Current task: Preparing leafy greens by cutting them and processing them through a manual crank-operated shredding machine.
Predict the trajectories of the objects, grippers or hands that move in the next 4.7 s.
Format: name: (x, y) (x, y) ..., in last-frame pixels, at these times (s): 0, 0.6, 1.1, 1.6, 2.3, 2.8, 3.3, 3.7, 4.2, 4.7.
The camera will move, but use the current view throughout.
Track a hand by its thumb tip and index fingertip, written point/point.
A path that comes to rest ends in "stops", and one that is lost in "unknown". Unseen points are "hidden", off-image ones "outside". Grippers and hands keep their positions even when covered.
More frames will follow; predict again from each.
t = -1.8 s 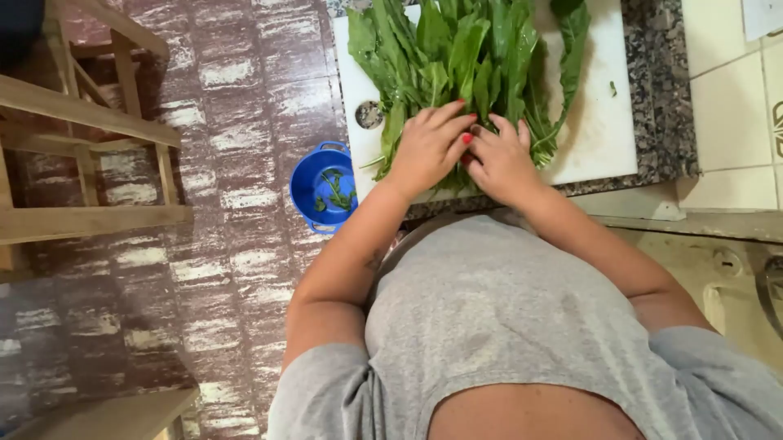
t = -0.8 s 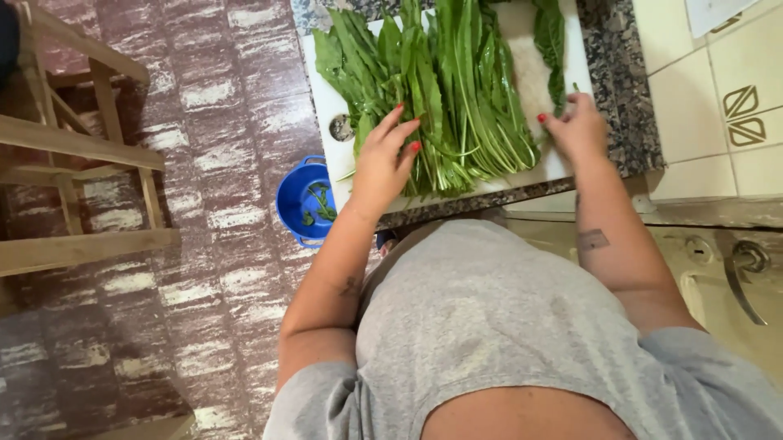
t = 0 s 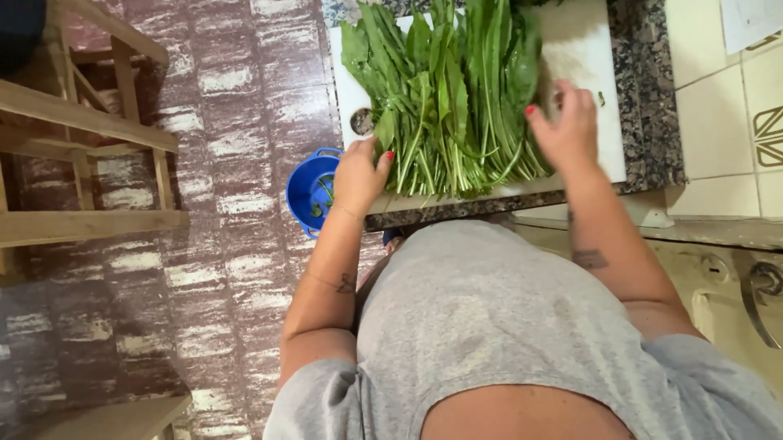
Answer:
bunch of leafy greens: (445, 98) (448, 96) (434, 93) (448, 88) (436, 105) (441, 109) (437, 113) (437, 129) (446, 136) (441, 139)
left hand: (393, 156)/(380, 140) (421, 129)/(425, 129) (437, 159)/(443, 133) (447, 137)/(489, 61) (429, 156)/(470, 79) (434, 129)/(469, 74) (437, 131)/(455, 91) (442, 137)/(451, 102) (448, 141)/(454, 102) (455, 178)/(457, 85)
right hand: (522, 111)/(546, 90) (453, 112)/(500, 103) (464, 148)/(465, 72) (474, 142)/(475, 90) (477, 146)/(474, 84) (480, 159)/(479, 77) (473, 166)/(475, 81) (483, 157)/(463, 90) (454, 167)/(481, 92) (484, 167)/(465, 96)

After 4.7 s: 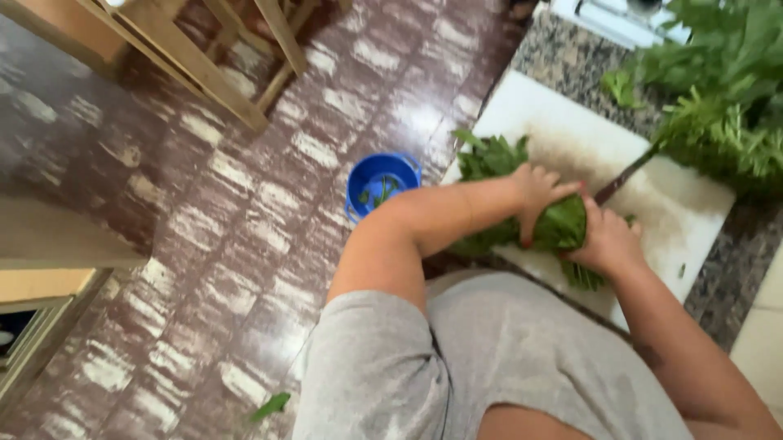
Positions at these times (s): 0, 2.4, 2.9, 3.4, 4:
bunch of leafy greens: (538, 210) hidden outside outside outside

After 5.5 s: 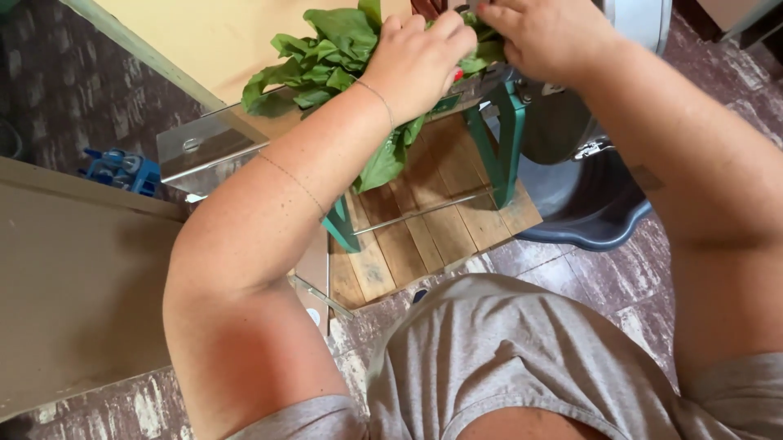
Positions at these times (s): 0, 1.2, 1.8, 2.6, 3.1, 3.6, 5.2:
bunch of leafy greens: (385, 73) (405, 68) (411, 59) (439, 57) (416, 60) (403, 68) hidden
left hand: (454, 65)/(461, 54) (420, 76)/(470, 51) (417, 54)/(473, 47) (400, 93)/(482, 35) (413, 59)/(489, 46) (418, 86)/(479, 45) unknown

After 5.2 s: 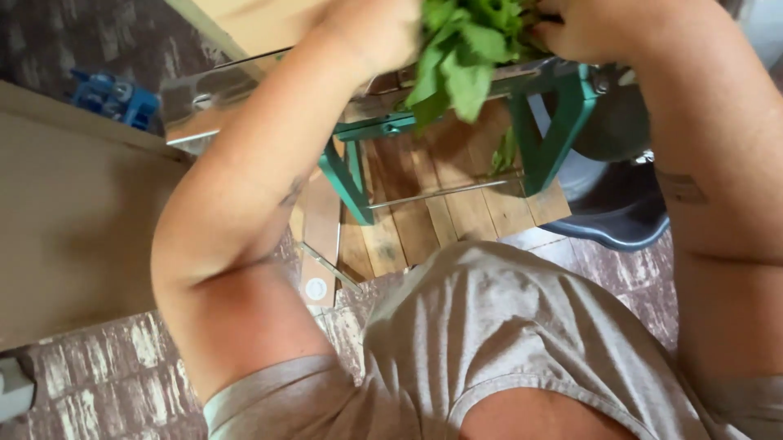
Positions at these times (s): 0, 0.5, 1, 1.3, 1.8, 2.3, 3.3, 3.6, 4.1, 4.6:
bunch of leafy greens: hidden (506, 44) (506, 45) (504, 33) (516, 25) (550, 25) (557, 25) (549, 30) (557, 18) (562, 32)
small light green leaf: (504, 152) (504, 152) (504, 152) (504, 152) (504, 152) (504, 152) (504, 152) (507, 126) (512, 68) outside

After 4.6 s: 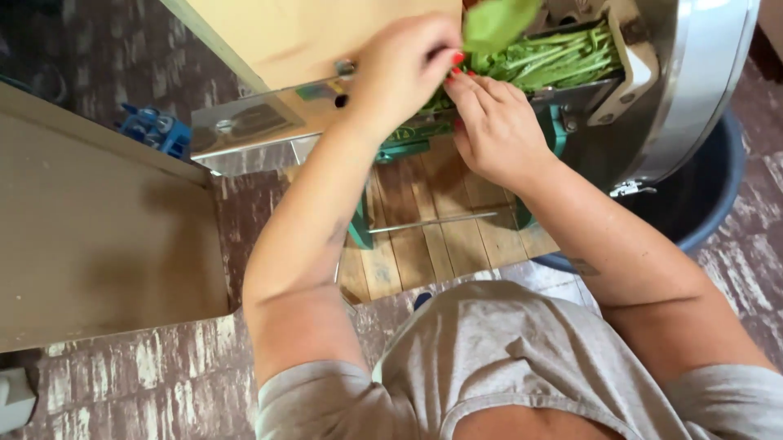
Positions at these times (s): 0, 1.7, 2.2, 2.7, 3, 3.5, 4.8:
bunch of leafy greens: (520, 67) (488, 75) (504, 63) (519, 55) hidden hidden hidden
metal shredder lid with two latch bars: hidden (318, 256) (290, 267) (239, 170) (430, 67) (455, 44) (457, 50)
left hand: (451, 53)/(452, 58) (315, 336)/(283, 292) (302, 347)/(281, 332) (201, 310)/(127, 249) (264, 161)/(271, 68) (290, 101)/(316, 15) (326, 121)/(340, 27)
right hand: (466, 124)/(448, 81) (423, 119)/(405, 77) (422, 105)/(432, 63) (431, 108)/(434, 64) (430, 100)/(438, 82) (437, 99)/(452, 93) (439, 109)/(452, 96)

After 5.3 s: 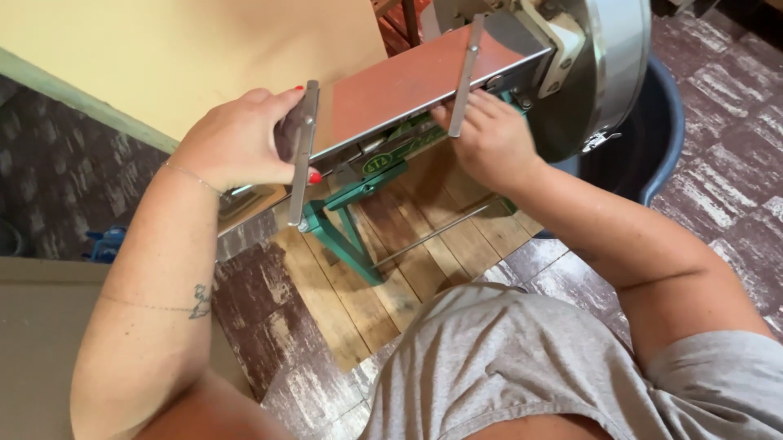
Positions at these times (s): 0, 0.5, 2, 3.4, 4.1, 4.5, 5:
metal shredder lid with two latch bars: (410, 88) (413, 102) (406, 117) (417, 95) (368, 134) hidden hidden
left hand: (298, 179)/(301, 96) (333, 194)/(306, 94) (338, 193)/(289, 114) (336, 199)/(295, 113) (321, 226)/(288, 161) (89, 420)/(86, 402) unknown
right hand: (449, 125)/(440, 112) (456, 167)/(444, 170) (336, 256)/(349, 237) (538, 172)/(511, 172) (493, 380)/(489, 372) outside (378, 398)/(386, 391)

